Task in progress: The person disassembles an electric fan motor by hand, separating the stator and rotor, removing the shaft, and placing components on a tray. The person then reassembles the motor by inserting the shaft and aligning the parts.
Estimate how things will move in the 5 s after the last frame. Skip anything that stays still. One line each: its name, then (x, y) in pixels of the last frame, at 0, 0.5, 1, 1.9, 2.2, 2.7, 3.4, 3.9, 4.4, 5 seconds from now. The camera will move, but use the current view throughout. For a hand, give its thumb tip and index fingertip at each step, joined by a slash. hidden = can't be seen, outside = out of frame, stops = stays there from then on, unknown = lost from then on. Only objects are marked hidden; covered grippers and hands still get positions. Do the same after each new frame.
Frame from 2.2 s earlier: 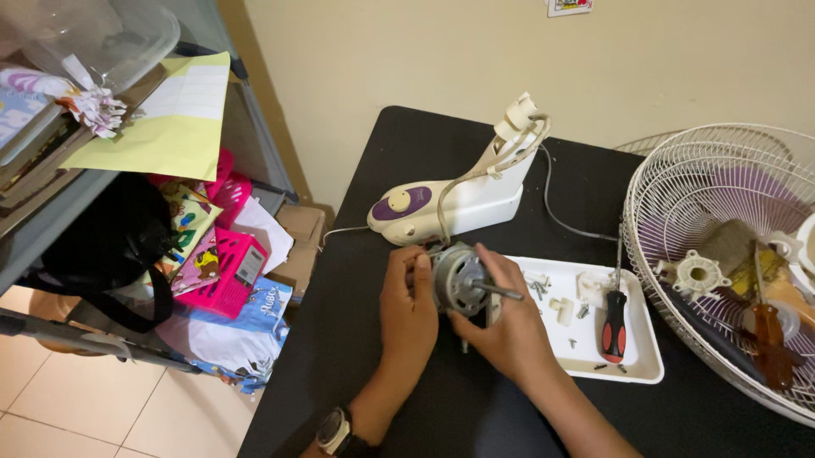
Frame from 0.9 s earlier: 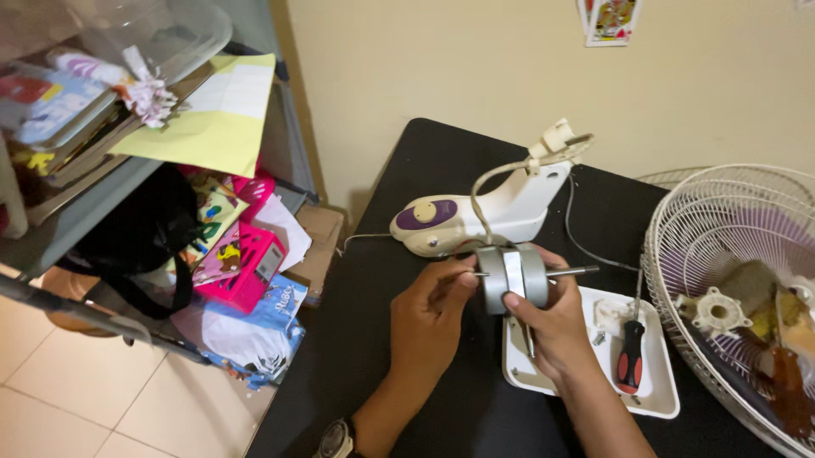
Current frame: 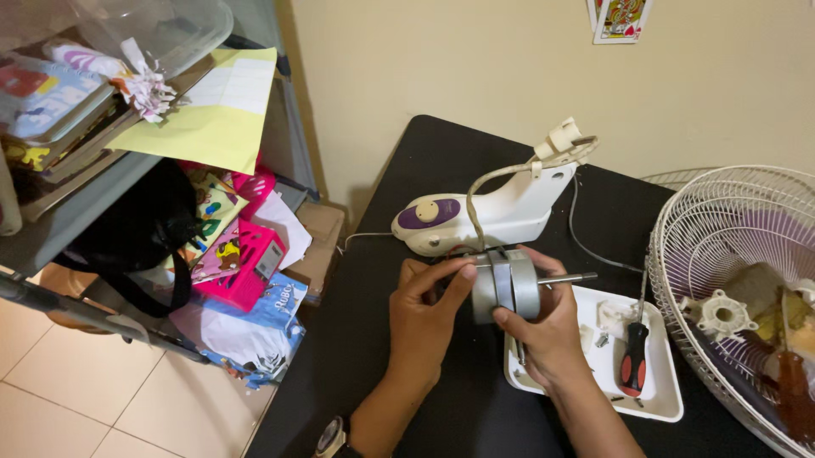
gray metal fan motor with shaft: (504, 285) (509, 287) (526, 285) (505, 282) (481, 279) (469, 285) (472, 293) stops
left hand: (474, 273)/(469, 259) (489, 282)/(482, 258) (501, 303)/(509, 263) (477, 332)/(487, 262) (471, 331)/(461, 257) (459, 327)/(454, 263) (462, 327)/(458, 266) stops
right hand: (493, 312)/(521, 254) (493, 318)/(526, 254) (501, 317)/(541, 253) (493, 304)/(523, 254) (474, 298)/(500, 250) (466, 299)/(485, 262) (510, 283)/(495, 290) (548, 283)/(514, 297) (550, 324)/(542, 312) (523, 312)/(525, 308)

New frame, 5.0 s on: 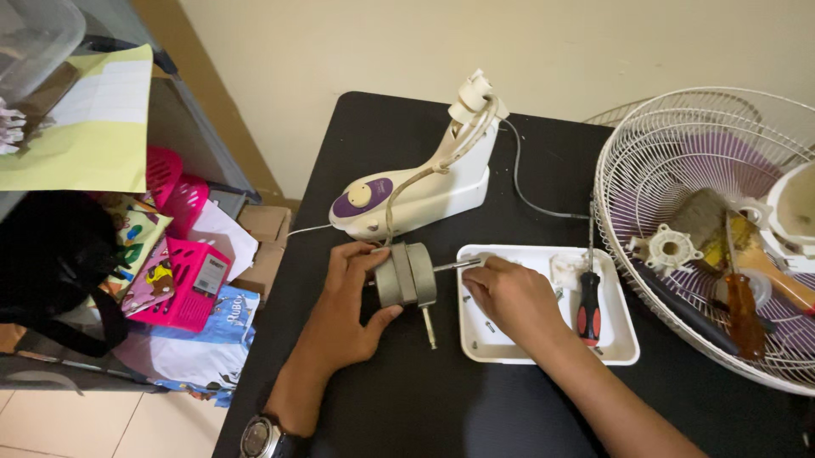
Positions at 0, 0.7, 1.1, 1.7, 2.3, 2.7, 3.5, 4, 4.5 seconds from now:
right hand: (467, 284)/(470, 279) (421, 246)/(416, 240) (418, 248)/(414, 242) stops

